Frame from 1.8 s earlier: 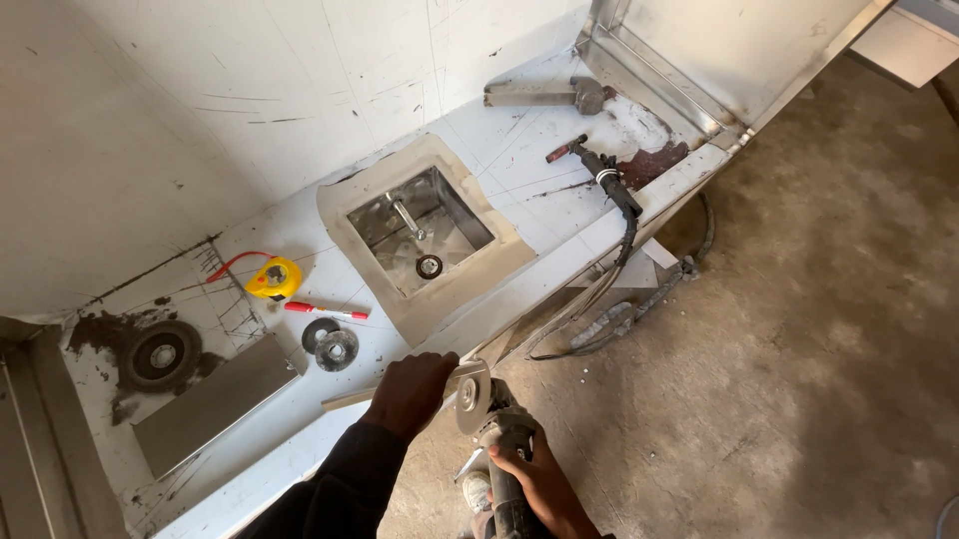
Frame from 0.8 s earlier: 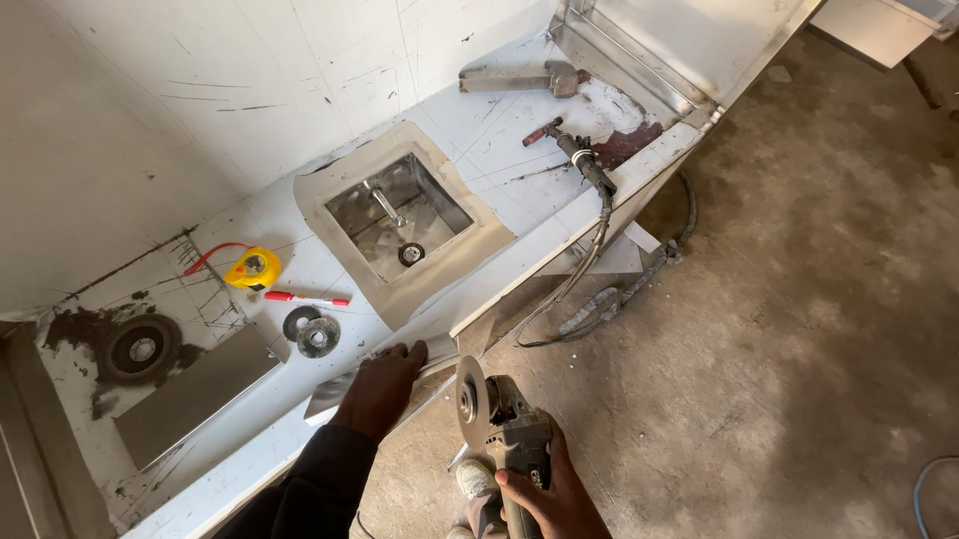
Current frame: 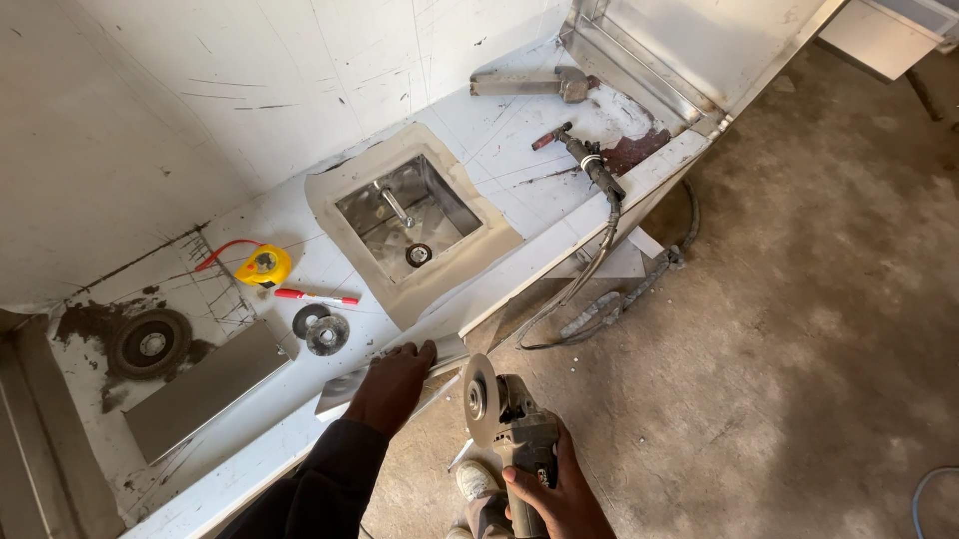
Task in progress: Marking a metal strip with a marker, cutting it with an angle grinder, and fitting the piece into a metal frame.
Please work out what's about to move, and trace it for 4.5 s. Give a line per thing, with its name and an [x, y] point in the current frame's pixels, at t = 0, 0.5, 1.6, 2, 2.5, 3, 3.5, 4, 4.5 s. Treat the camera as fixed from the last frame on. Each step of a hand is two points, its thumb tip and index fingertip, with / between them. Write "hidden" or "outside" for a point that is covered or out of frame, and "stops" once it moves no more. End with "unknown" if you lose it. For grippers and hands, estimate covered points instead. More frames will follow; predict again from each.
angle grinder: [527, 446] [525, 447] [518, 444] [516, 441] [512, 436] [530, 433] [555, 420] [528, 395] [522, 422]
folded rectangular metal piece: [391, 377] [391, 378] [392, 378] [392, 375] [393, 378] [395, 384] [385, 391] [407, 468] [396, 476]
left hand: [421, 374]/[428, 364] [419, 373]/[426, 361] [411, 376]/[425, 356] [412, 376]/[428, 348] [411, 376]/[429, 346] [405, 386]/[424, 348] [386, 391]/[395, 375] [415, 453]/[422, 404] [403, 460]/[408, 404]
right hand: [511, 462]/[536, 413] [508, 465]/[532, 414] [500, 462]/[517, 425] [499, 456]/[520, 412] [499, 453]/[510, 416] [518, 453]/[536, 403] [546, 439]/[556, 384] [524, 433]/[531, 341] [537, 465]/[521, 376]

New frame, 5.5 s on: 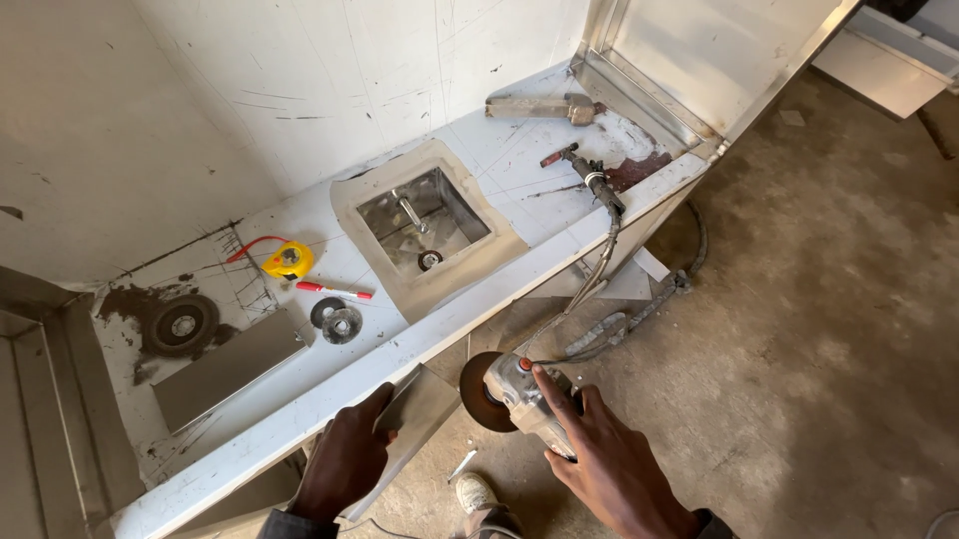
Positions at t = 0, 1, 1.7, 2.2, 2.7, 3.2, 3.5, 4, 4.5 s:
angle grinder: [535, 410] [541, 440] [532, 475] [527, 451] [528, 452] [534, 480] [521, 487] [553, 441] [558, 441]
folded rectangular metal piece: [394, 437] [365, 405] [366, 392] [381, 405] [383, 411] [361, 404] [371, 410] [387, 411] [393, 414]
left hand: [384, 436]/[390, 418] [350, 408]/[333, 398] [347, 394]/[326, 385] [356, 394]/[338, 380] [356, 399]/[339, 379] [350, 408]/[332, 377] [358, 412]/[338, 380] [371, 411]/[350, 398] [378, 413]/[347, 397]
right hand: [549, 456]/[536, 365] [538, 494]/[562, 396] [532, 523]/[552, 419] [529, 520]/[547, 415] [529, 520]/[546, 418] [560, 524]/[555, 427] [524, 502]/[543, 440] [554, 498]/[575, 398] [553, 490]/[577, 390]

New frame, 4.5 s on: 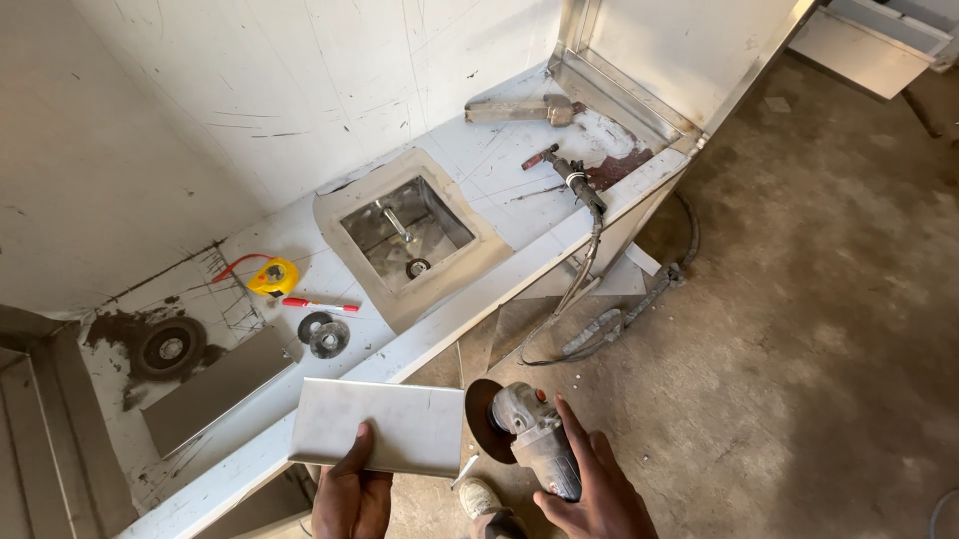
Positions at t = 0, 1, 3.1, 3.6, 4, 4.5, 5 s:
angle grinder: [542, 445] [525, 469] [252, 355] [235, 355] stops
folded rectangular metal piece: [378, 427] [331, 445] hidden hidden hidden [441, 293] [494, 264]
left hand: [361, 427]/[331, 412] [327, 446]/[317, 402] unknown
right hand: [539, 495]/[560, 392] [519, 525]/[546, 419] [218, 340]/[214, 364] [222, 415]/[244, 379] [340, 377]/[337, 377] [470, 272]/[458, 290] [512, 261]/[485, 267]

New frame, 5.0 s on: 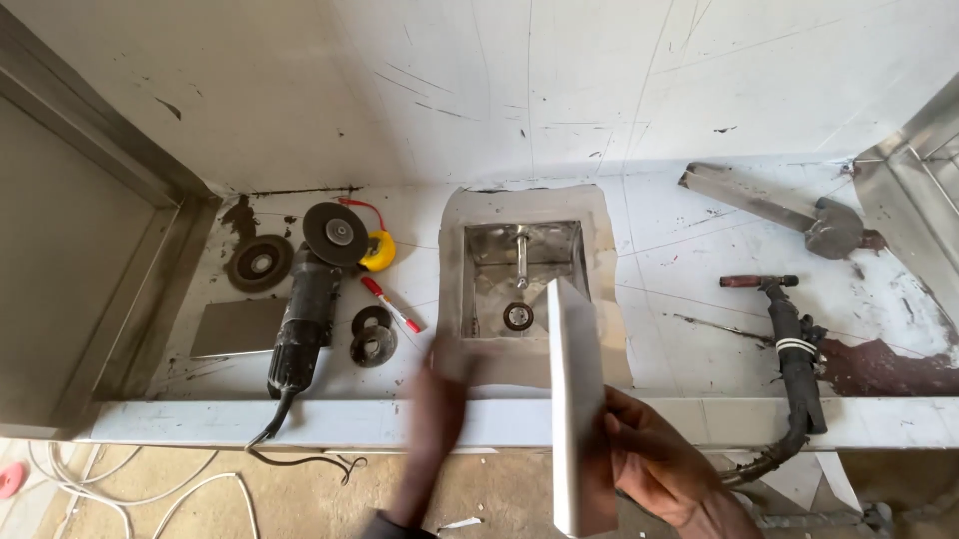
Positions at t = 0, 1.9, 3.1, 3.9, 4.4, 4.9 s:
angle grinder: [310, 304] [295, 304] [296, 289] stops
folded rectangular metal piece: [580, 407] [529, 284] stops
left hand: [478, 352]/[442, 331] [304, 377]/[273, 337] [302, 361]/[266, 314] [293, 327]/[257, 318] [500, 299]/[483, 282] [503, 296]/[498, 280]
right hand: [606, 426]/[569, 398] [552, 286]/[566, 267] [541, 283]/[556, 266] [544, 278]/[554, 260] stops

